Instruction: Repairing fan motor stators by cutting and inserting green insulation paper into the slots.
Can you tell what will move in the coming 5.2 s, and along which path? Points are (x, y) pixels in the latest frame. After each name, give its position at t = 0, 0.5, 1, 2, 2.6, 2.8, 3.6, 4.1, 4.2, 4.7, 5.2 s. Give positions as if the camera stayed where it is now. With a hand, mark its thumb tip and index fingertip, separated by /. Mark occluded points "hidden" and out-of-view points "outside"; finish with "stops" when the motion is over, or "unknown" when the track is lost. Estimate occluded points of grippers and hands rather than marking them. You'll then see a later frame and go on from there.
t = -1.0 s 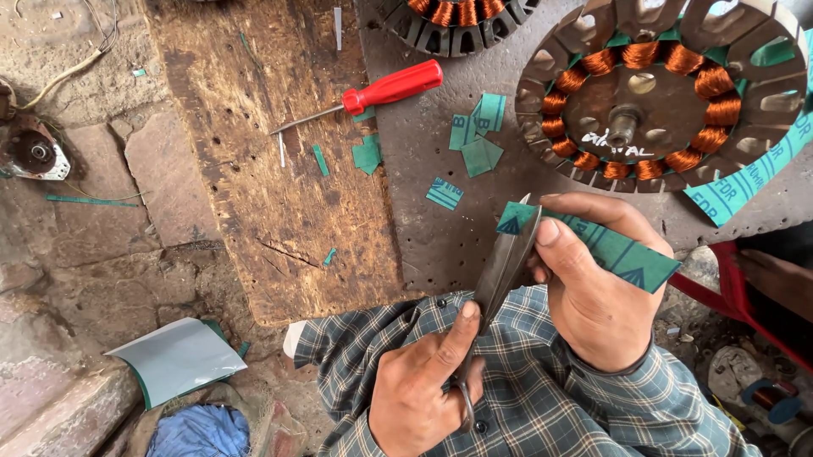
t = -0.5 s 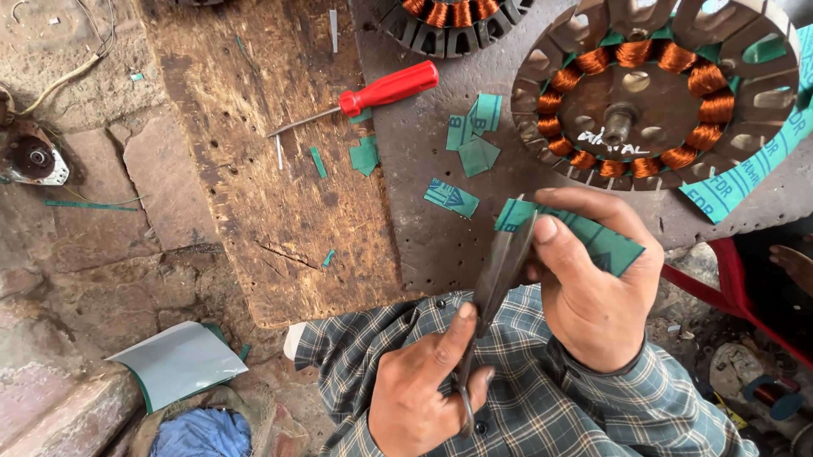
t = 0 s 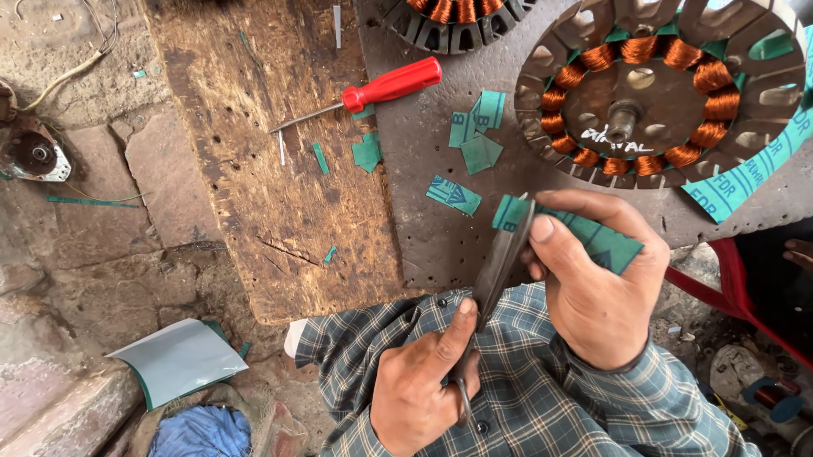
green insulation paper strip: (574, 231) (563, 222) (560, 223) (550, 215) (557, 212) (544, 216) (533, 222) (543, 212) (544, 212) (551, 231) (541, 228)
left hand: (477, 362)/(465, 301) (484, 370)/(465, 303) (478, 365)/(466, 301) (484, 364)/(470, 300) (474, 361)/(466, 297) (487, 381)/(461, 299) (481, 365)/(471, 305) (472, 357)/(467, 299) (473, 362)/(466, 302) stops
right hand: (542, 222)/(545, 201) (546, 227)/(549, 201) (545, 227)/(549, 203) (550, 225)/(554, 204) (540, 217)/(544, 196) (552, 226)/(545, 197) (558, 230)/(559, 209) (548, 222)/(551, 201) (546, 224)/(549, 202) (551, 244)/(557, 212) (548, 240)/(553, 216)

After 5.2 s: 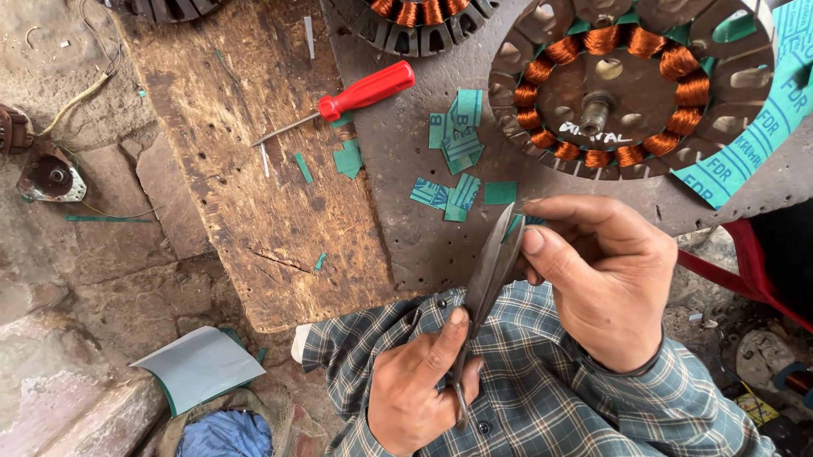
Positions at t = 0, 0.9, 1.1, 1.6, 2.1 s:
large metal scissors: (473, 312) (374, 309) (289, 276) (287, 241) (287, 241)
green insulation paper strip: (523, 222) (509, 227) (503, 238) (494, 290) hidden
left hand: (476, 363)/(456, 307) (429, 361)/(387, 319) (370, 335)/(265, 267) (502, 342)/(519, 306) (629, 294)/(696, 255)
right hand: (530, 234)/(534, 209) (536, 237)/(522, 205) (517, 245)/(513, 213) (511, 283)/(484, 272) (622, 269)/(613, 257)

